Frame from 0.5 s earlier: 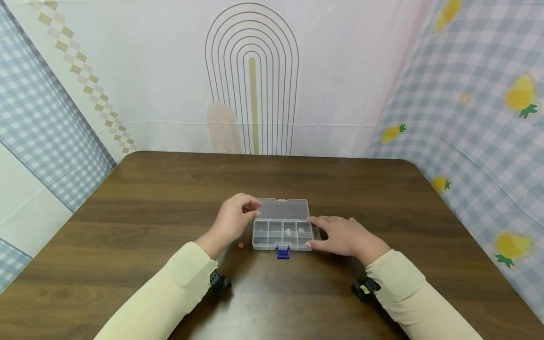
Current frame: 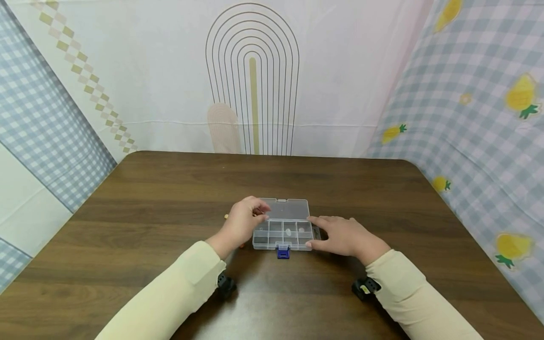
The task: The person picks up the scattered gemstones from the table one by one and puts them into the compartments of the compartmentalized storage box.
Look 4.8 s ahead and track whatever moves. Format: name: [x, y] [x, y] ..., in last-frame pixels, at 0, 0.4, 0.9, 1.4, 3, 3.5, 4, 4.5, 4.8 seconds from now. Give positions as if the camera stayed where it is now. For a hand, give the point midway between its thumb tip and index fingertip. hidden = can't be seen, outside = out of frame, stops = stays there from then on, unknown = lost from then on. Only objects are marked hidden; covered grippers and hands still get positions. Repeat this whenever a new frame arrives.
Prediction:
left hand: [271, 215] [276, 218] [280, 222] [281, 224] [269, 207] [253, 204] [239, 207] [231, 213] [226, 217]

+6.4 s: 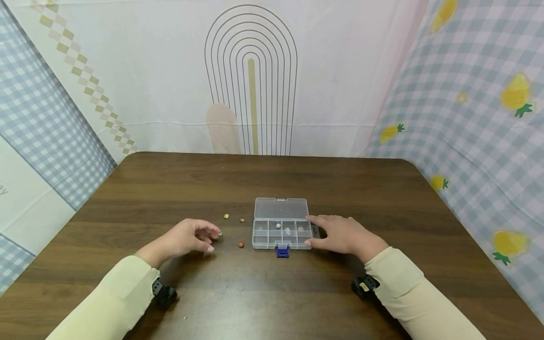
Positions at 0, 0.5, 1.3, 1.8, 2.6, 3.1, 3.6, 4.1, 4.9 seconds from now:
left hand: [220, 242] [219, 247] [218, 251] [219, 248] [223, 226] [229, 217] [241, 215] [250, 213] [260, 213]

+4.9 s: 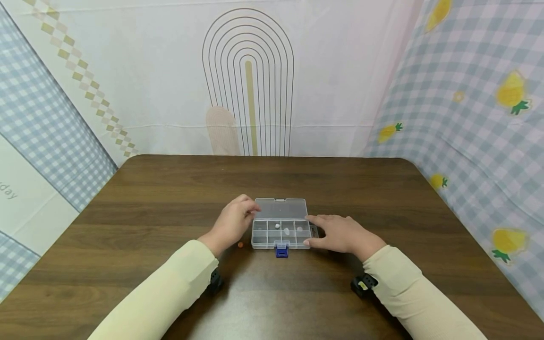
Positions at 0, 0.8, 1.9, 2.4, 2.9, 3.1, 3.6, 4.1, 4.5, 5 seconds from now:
left hand: [259, 213] [266, 218] [252, 207] [239, 205] [232, 211] [231, 213] [228, 219] [227, 225] [226, 230] [226, 232]

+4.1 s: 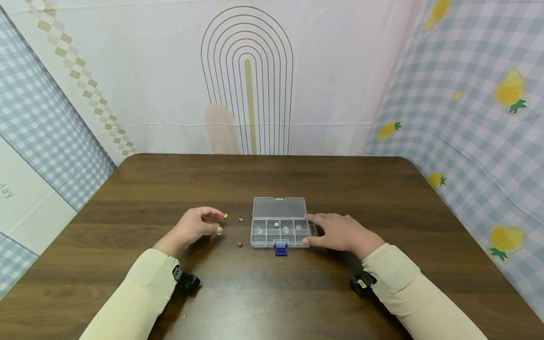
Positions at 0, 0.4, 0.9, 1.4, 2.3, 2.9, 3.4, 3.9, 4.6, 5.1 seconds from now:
left hand: [225, 224] [225, 229] [225, 231] [225, 232] [224, 219] [240, 211] [248, 214] [254, 218] [262, 226] [265, 230]

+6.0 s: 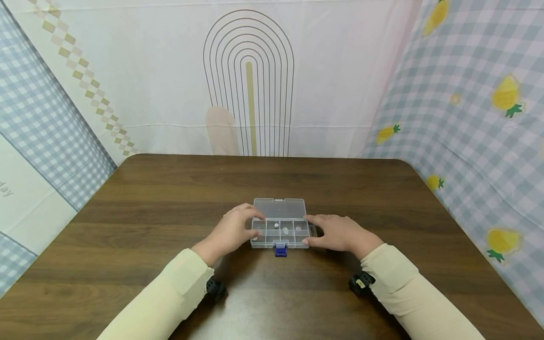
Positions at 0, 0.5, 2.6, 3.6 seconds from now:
left hand: [265, 226] [255, 216] [230, 208] [230, 215]

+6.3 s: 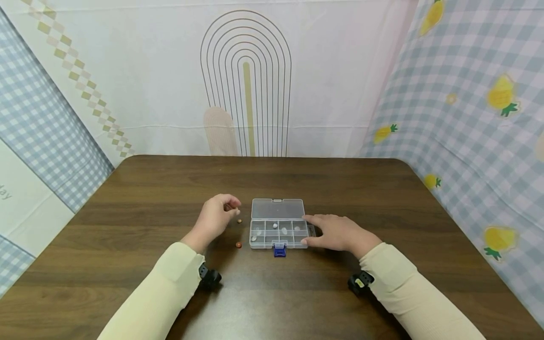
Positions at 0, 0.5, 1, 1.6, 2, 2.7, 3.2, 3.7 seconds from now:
yellow gemstone: [237, 211] [248, 216] hidden hidden hidden hidden hidden hidden
left hand: [241, 209] [252, 214] [259, 219] [267, 224] [273, 229] [276, 231] stops

